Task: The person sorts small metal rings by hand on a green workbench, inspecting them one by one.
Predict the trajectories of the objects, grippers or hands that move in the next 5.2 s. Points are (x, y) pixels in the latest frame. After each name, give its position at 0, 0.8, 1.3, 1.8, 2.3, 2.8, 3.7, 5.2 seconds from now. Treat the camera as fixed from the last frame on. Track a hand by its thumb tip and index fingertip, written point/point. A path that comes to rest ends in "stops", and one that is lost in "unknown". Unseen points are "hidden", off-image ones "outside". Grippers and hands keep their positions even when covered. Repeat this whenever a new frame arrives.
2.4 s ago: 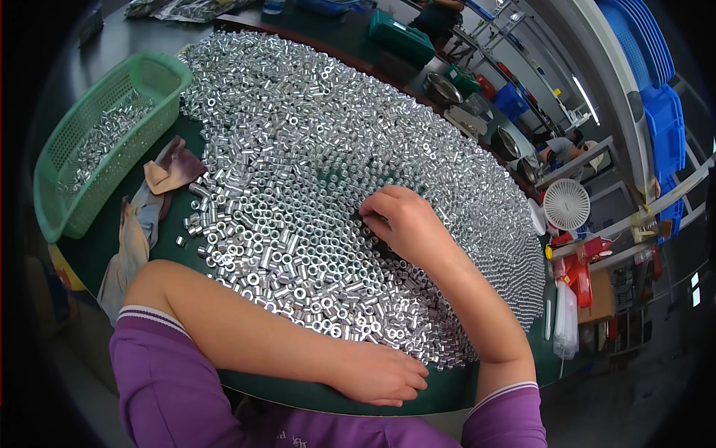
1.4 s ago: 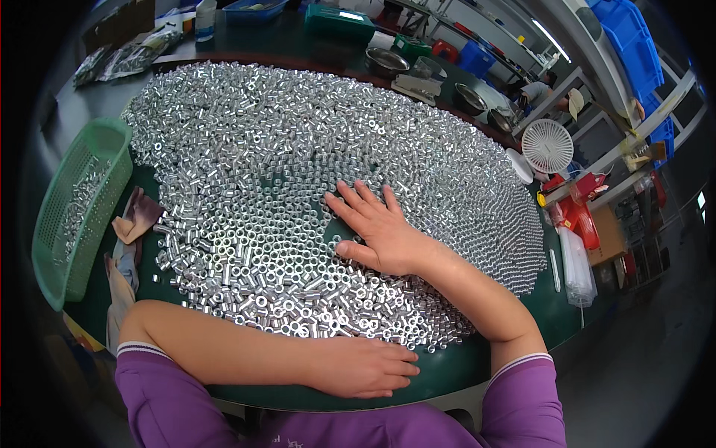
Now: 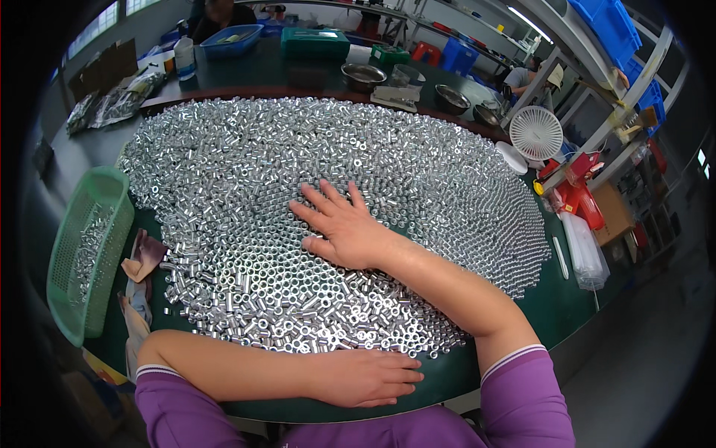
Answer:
right hand: (309, 241)/(301, 195) (302, 246)/(298, 192) (307, 230)/(307, 186) (311, 251)/(318, 198) (348, 210)/(338, 191) (345, 239)/(344, 231) (335, 229)/(331, 223) (359, 188)/(359, 182)

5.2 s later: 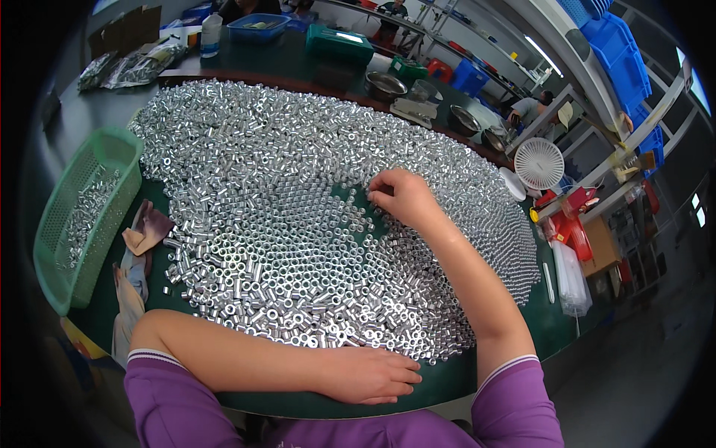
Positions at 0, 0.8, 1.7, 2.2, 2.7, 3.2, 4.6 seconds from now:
right hand: (376, 195)/(376, 189) (365, 192)/(366, 188) (370, 193)/(366, 186) (379, 193)/(375, 190) (375, 202)/(376, 196) (374, 222)/(375, 216) (354, 267)/(357, 214)

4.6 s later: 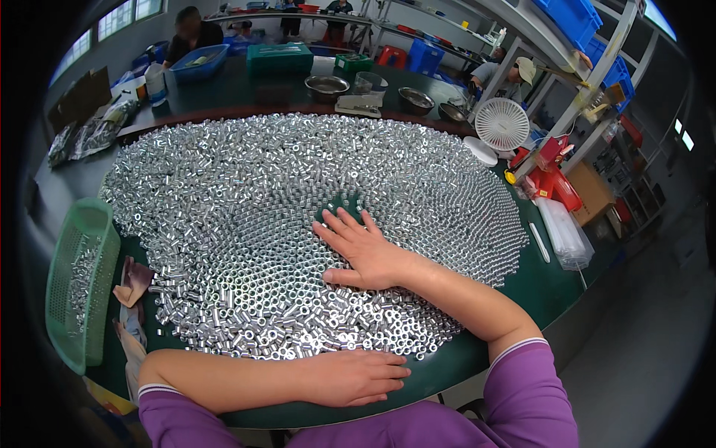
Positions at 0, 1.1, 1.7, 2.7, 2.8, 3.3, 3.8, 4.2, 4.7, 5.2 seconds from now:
pile of small silver metal rings: (310, 228) (327, 219) hidden (333, 217) (331, 218) (322, 225) (309, 226) stops
right hand: (326, 272)/(320, 220) (314, 237)/(315, 193) unknown

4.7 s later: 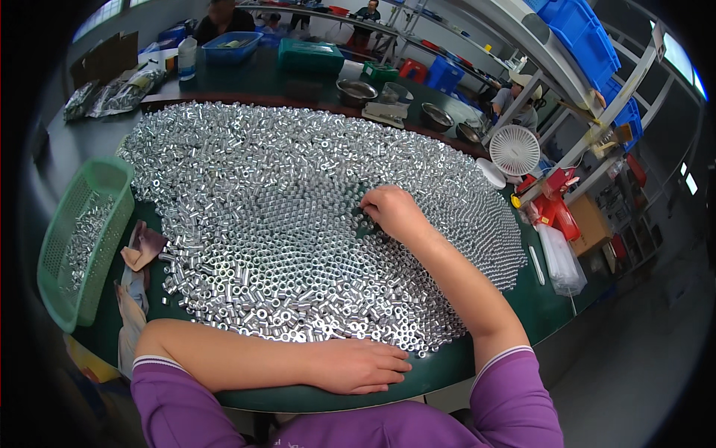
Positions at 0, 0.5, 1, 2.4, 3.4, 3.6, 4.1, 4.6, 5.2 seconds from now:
pile of small silver metal rings: (319, 220) (319, 220) (319, 220) hidden (332, 226) stops
small silver metal ring: hidden (344, 215) (376, 220) hidden hidden hidden hidden hidden hidden
right hand: (368, 208)/(366, 204) (349, 216)/(347, 209) (381, 222)/(383, 217) unknown

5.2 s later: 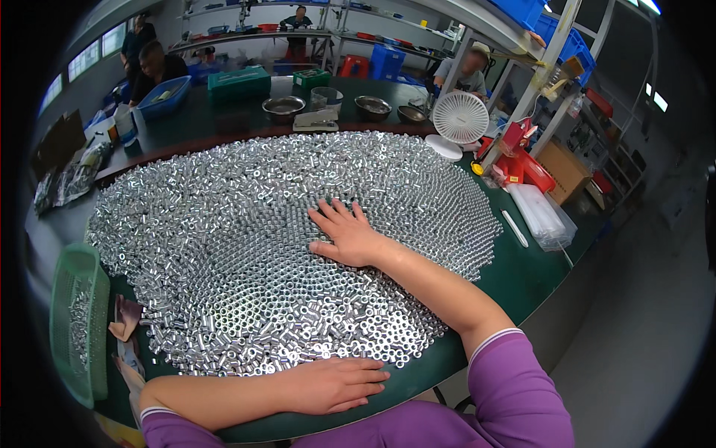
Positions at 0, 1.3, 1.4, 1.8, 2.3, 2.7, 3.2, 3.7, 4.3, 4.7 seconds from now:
small silver metal ring: hidden hidden hidden hidden (329, 207) (338, 212) (343, 210) (344, 203) hidden hidden
right hand: (312, 245)/(316, 208) (328, 215)/(333, 189) (334, 204)/(332, 190) (334, 209)/(334, 206) (330, 209)/(334, 205) (341, 214)/(345, 210) (349, 211)/(349, 206) (350, 203)/(347, 200) (337, 199)/(337, 194) (339, 210)/(338, 205)

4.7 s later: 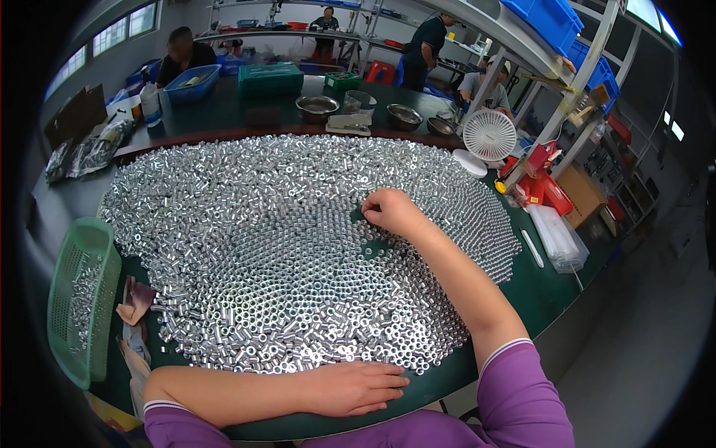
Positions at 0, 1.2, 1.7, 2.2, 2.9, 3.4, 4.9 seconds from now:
right hand: (367, 216)/(366, 211) (373, 201)/(373, 198) (374, 204)/(376, 201) (378, 201)/(377, 197) (384, 206)/(383, 200) (370, 203)/(369, 198) (483, 251)/(488, 241)

